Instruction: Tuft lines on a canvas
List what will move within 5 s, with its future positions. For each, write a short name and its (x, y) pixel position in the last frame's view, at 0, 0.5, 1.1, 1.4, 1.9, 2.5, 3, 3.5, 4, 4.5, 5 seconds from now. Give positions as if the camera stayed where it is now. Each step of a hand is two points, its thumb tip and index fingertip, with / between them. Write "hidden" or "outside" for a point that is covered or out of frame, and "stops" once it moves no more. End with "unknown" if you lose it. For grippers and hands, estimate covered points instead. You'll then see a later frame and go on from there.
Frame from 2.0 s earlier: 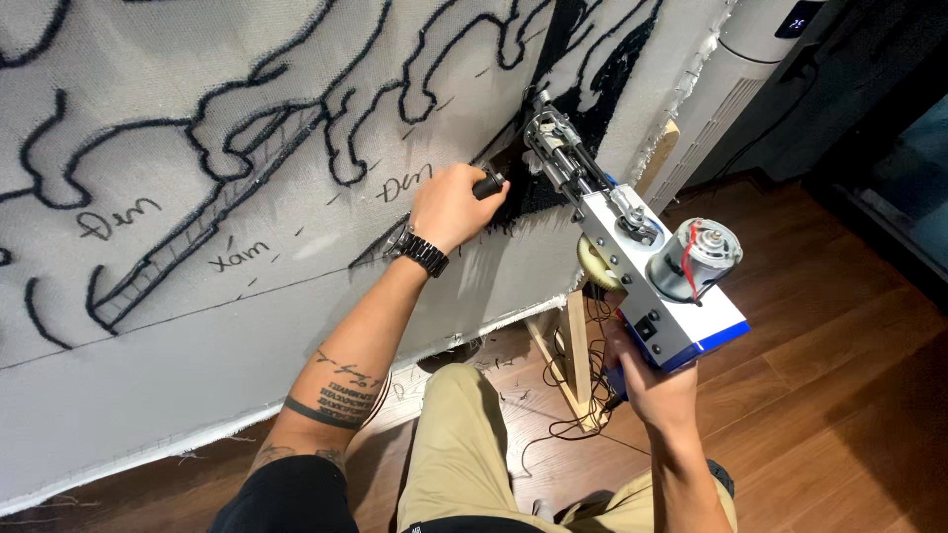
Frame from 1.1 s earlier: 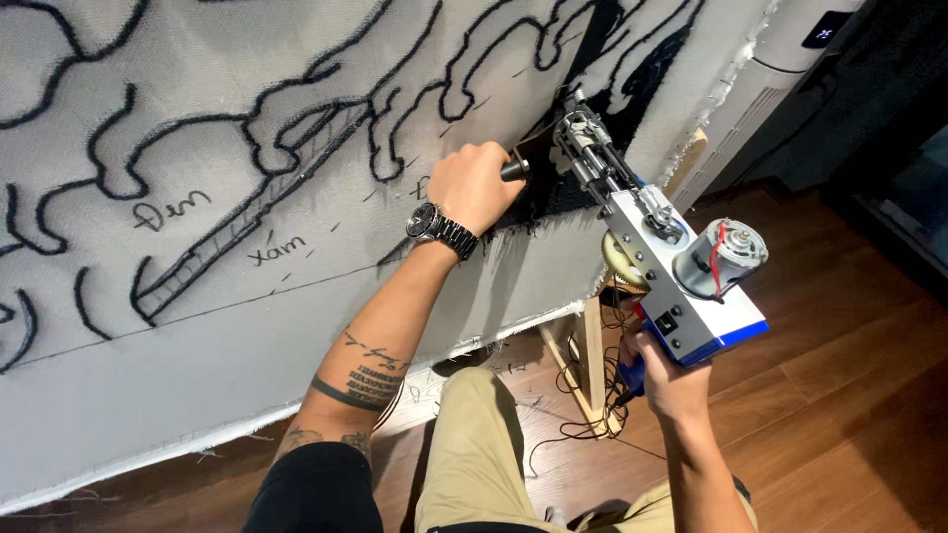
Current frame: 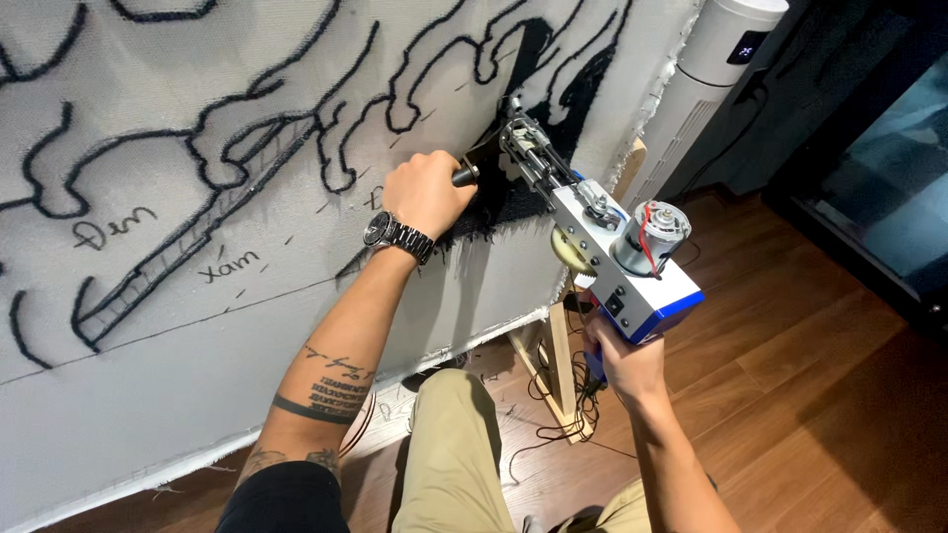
tufting gun: (609, 241) (614, 249) (609, 252) (611, 247) (612, 243) (623, 233) (630, 219) (637, 203) (649, 194) (657, 176) (668, 164)
left hand: (462, 182)/(453, 197) (464, 191)/(456, 204) (461, 192)/(455, 205) (461, 185)/(454, 201) (463, 181)/(449, 199) (462, 166)/(449, 184) (463, 157)/(451, 177) (467, 142)/(457, 160) (465, 135)/(457, 150) (473, 124)/(458, 139) (475, 109)/(459, 121)
right hand: (583, 319)/(589, 342) (594, 309)/(589, 338) (572, 301)/(581, 328) (580, 323)/(578, 349) (588, 322)/(581, 305) (599, 312)/(587, 297) (605, 303)/(593, 293) (617, 290)/(604, 274) (622, 279)/(610, 268) (633, 272)/(630, 278) (645, 260)/(629, 241)

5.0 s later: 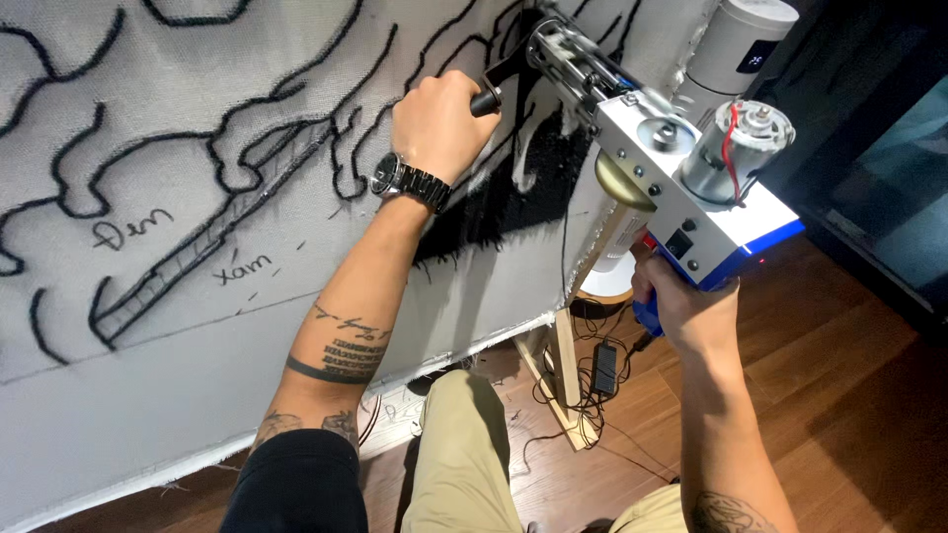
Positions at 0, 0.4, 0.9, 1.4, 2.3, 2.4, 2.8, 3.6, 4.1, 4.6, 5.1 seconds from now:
tufting gun: (677, 175) (676, 202) (724, 254) (744, 266) (737, 290) (738, 291) (735, 289) (725, 294) (725, 297) (691, 299) (662, 294)
black yarn strand: (564, 252) (564, 252) (564, 252) (564, 252) (564, 252) (564, 252) (564, 252) (614, 262) (588, 274) stops
left hand: (484, 119)/(468, 130) (493, 130)/(480, 133) (522, 86)/(514, 77) (553, 58)/(552, 51) (525, 103)/(516, 78) (520, 134)/(511, 111) (528, 151)/(525, 150) (589, 98)/(598, 101) (576, 124)/(594, 99) (549, 263)/(541, 279) (518, 255)/(499, 282)
right hand: (653, 271)/(637, 251) (647, 283)/(637, 264) (686, 329)/(686, 339) (702, 340)/(705, 361) (699, 371)/(706, 388) (705, 371)/(713, 379) (708, 374)/(710, 390) (696, 378)/(696, 363) (705, 387)/(696, 370) (669, 386)/(668, 356) (628, 376)/(637, 408)

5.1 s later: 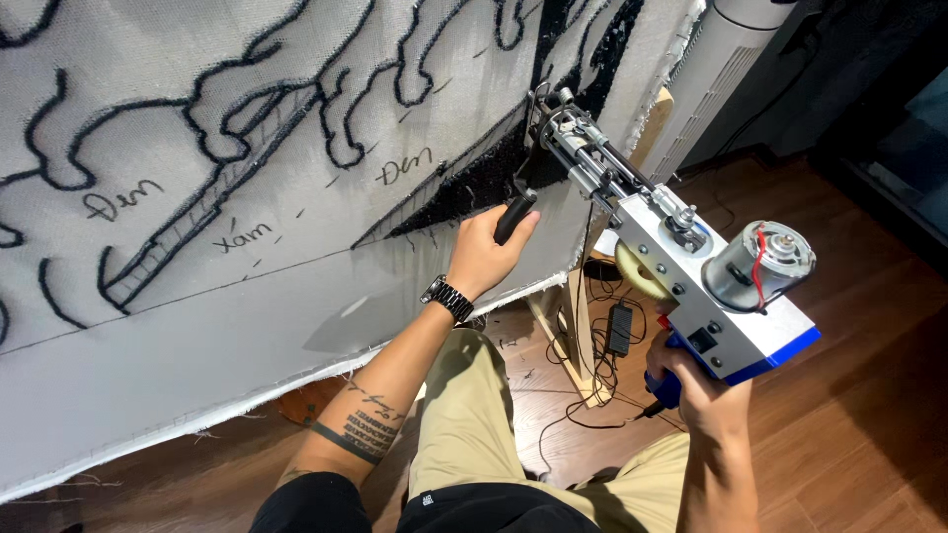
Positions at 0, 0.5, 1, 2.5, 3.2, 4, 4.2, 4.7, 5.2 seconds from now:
tufting gun: (686, 259) (674, 251) (648, 230) (649, 201) (667, 181) (691, 159) (700, 143) (708, 144) (768, 196)
left hand: (533, 216)/(512, 245) (525, 210)/(505, 238) (510, 190)/(485, 220) (495, 146)/(459, 176) (499, 131)/(463, 160) (509, 99)/(469, 133) (512, 86)/(474, 125) (519, 84)/(478, 124) (551, 169)/(535, 181)
right hand: (645, 345)/(653, 378) (638, 337)/(642, 373) (616, 319)/(615, 341) (623, 290)/(614, 279) (633, 279)/(626, 261) (656, 260)/(647, 241) (664, 246)/(654, 235) (666, 236)/(658, 244) (731, 300)/(732, 304)

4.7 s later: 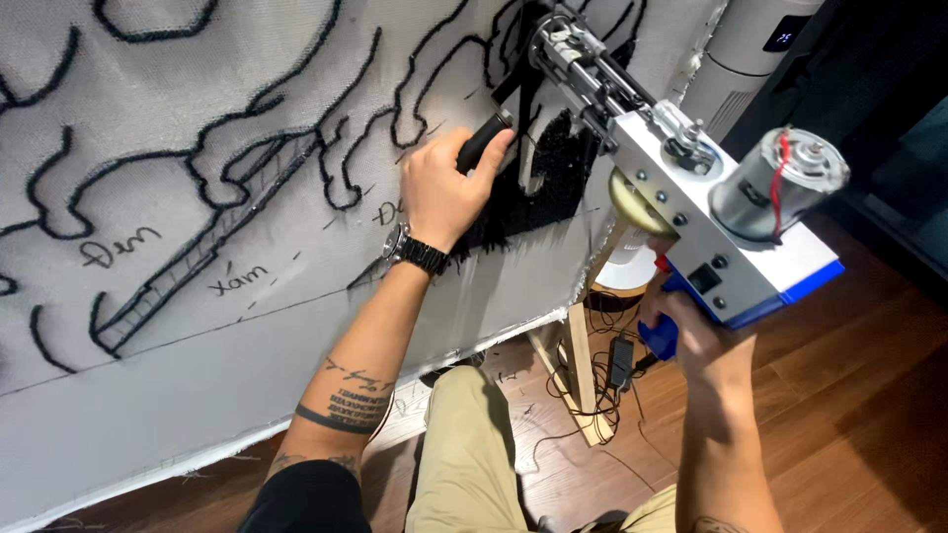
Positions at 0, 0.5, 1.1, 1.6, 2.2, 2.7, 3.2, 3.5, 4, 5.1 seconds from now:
tufting gun: (693, 192) (755, 242) (788, 257) (817, 284) (825, 303) (858, 337) (829, 325) (826, 324) (824, 317) (806, 316)
black yarn strand: (558, 286) (558, 286) (654, 249) (685, 278) (704, 304) (730, 335) (689, 331) (537, 303) stops
left hand: (508, 133)/(469, 169) (541, 212)/(527, 222) (639, 313)/(661, 305) (673, 339)/(692, 344) (693, 367)/(712, 372) (713, 393)/(735, 396) (698, 392)/(717, 386) (541, 304)/(553, 296) (550, 37)/(538, 29) (560, 206)/(563, 183)
right hand: (656, 281)/(648, 289) (724, 346)/(725, 350) (737, 359)/(723, 331) (755, 383)/(747, 351) (774, 413)/(760, 424) (804, 445)/(794, 445) (787, 432)/(774, 421) (787, 428)/(770, 410) (775, 427)/(756, 379) (766, 425)/(760, 384)

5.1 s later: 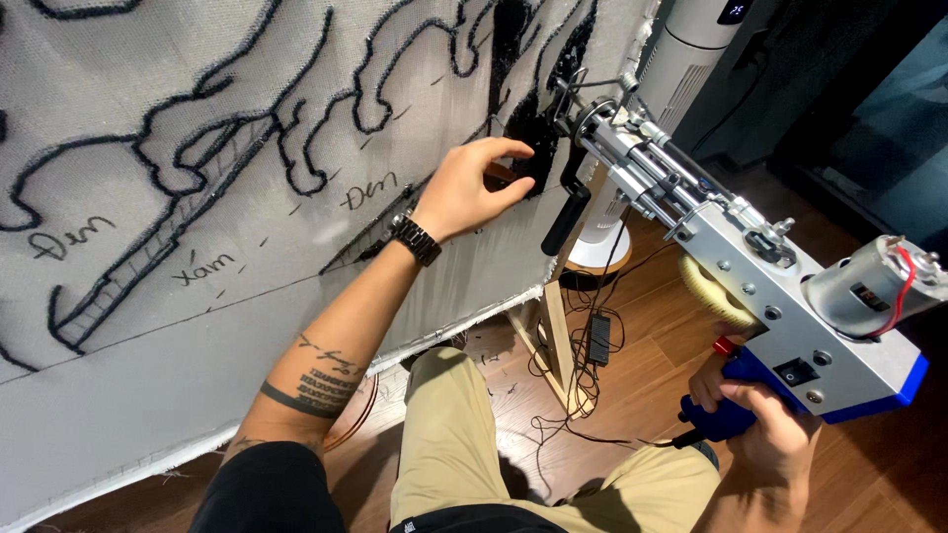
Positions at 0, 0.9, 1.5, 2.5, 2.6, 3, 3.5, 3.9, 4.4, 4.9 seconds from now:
tufting gun: (763, 278) (647, 278) (631, 281) (590, 245) (589, 237) (585, 237) (585, 235) (584, 234) (597, 225) (608, 208)
left hand: (532, 183)/(534, 160) (499, 236)/(470, 264) (491, 229)/(461, 256) (469, 191)/(437, 224) (465, 182)/(432, 219) (463, 181)/(427, 219) (460, 178)/(421, 214) (457, 174)/(418, 207) (456, 164)/(416, 200) (460, 152)/(417, 190)
right hand: (729, 382)/(723, 345) (626, 362)/(625, 327) (615, 366)/(610, 330) (571, 332)/(566, 351) (570, 326)/(566, 340) (569, 324)/(565, 338) (572, 319)/(566, 325) (572, 319)/(565, 338) (587, 316)/(572, 293) (593, 305)/(580, 279)

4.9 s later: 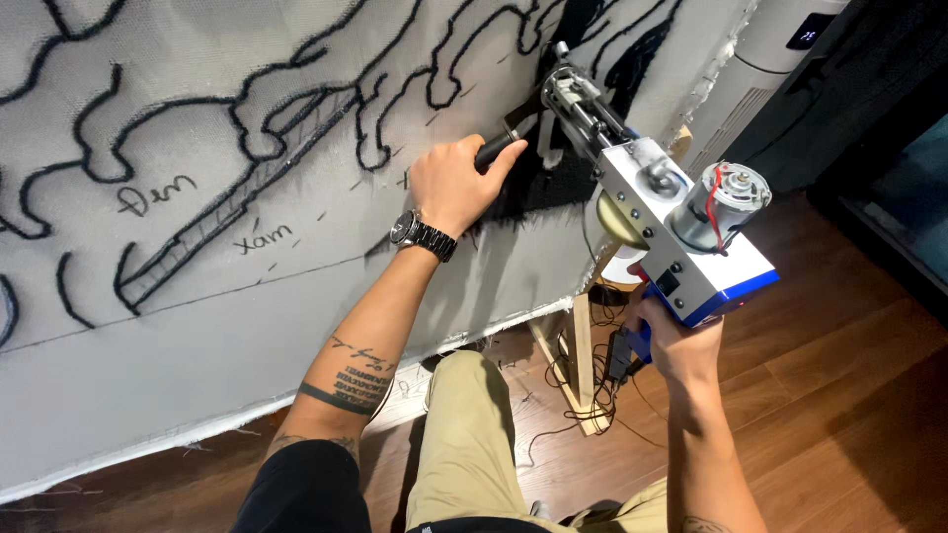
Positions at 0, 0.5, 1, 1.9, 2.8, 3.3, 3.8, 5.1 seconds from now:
tufting gun: (667, 210) (678, 201) (693, 185) (725, 161) (772, 209) (808, 237) (824, 259) (838, 301)
black yarn strand: (584, 244) (584, 244) (584, 244) (584, 244) (584, 244) (720, 202) (743, 243) (748, 287)
left hand: (523, 145)/(474, 180) (530, 132)/(478, 167) (538, 119)/(484, 155) (550, 85)/(498, 128) (581, 188)/(564, 203) (687, 254)/(707, 256) (709, 288)/(732, 292) (733, 336)/(755, 333)
right hand: (641, 307)/(630, 280) (647, 295)/(637, 275) (664, 291)/(658, 280) (682, 259)/(673, 257) (727, 311)/(738, 308) (759, 341)/(750, 338) (770, 367)/(758, 362) (794, 409)/(778, 366)

